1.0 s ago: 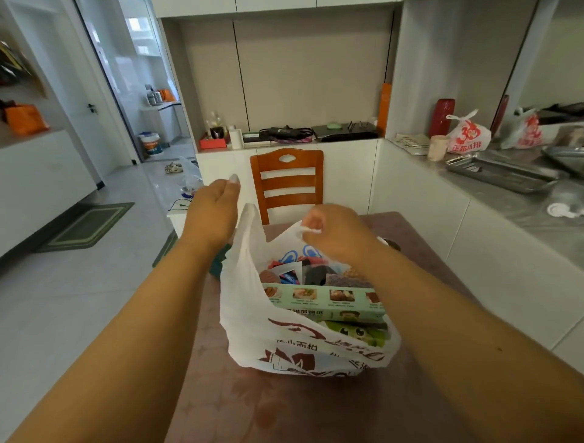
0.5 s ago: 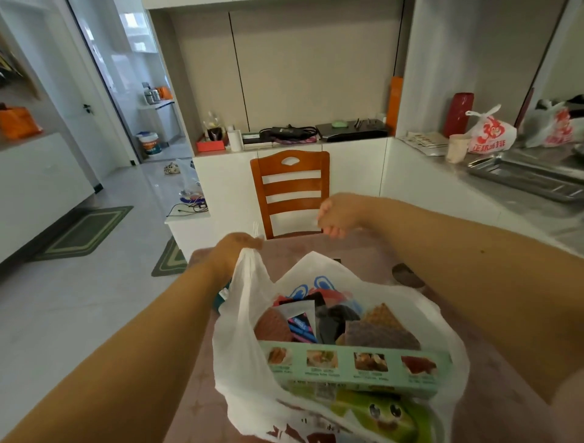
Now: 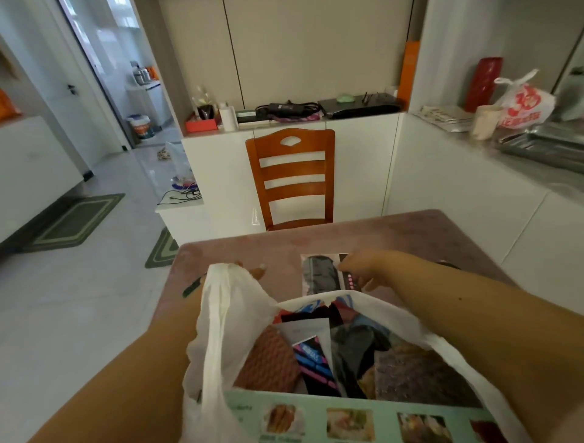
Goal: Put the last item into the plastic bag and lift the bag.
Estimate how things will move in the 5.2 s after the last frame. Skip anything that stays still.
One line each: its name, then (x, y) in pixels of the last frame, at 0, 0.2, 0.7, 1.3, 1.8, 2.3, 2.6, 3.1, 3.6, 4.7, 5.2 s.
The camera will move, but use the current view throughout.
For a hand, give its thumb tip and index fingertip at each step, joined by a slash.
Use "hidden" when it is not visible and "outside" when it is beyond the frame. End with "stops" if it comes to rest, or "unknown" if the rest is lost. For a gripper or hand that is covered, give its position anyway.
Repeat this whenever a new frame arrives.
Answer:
white Dove plastic bag: (328, 370) (328, 370) (328, 370) (328, 370) (328, 370) (328, 370) (328, 370) (328, 370) (356, 441) outside outside
dark green tissue pack: (193, 288) (211, 286) (253, 280) (288, 276) (301, 275) (320, 273) (322, 271) (346, 225) (477, 282) outside outside
flat packet with grey item: (327, 274) (327, 274) (325, 278) (330, 276) (335, 272) (340, 262) (344, 254) (379, 207) (446, 354) (532, 412) outside

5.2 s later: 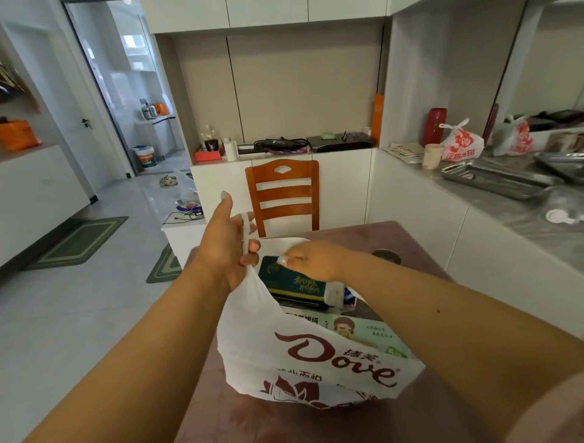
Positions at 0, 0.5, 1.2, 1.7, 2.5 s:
white Dove plastic bag: (310, 343) (326, 333) (323, 339) (309, 345) (308, 314)
beige mug: (386, 258) (377, 255) (344, 214) (279, 297) hidden
left hand: (229, 193)/(264, 215) (252, 213)/(278, 222) (245, 209)/(262, 224) (227, 194)/(249, 222) (247, 146)/(257, 167)
right hand: (280, 258)/(281, 262) (370, 266)/(376, 264) (349, 194)/(348, 195) (306, 283)/(295, 291) (365, 167)/(375, 142)

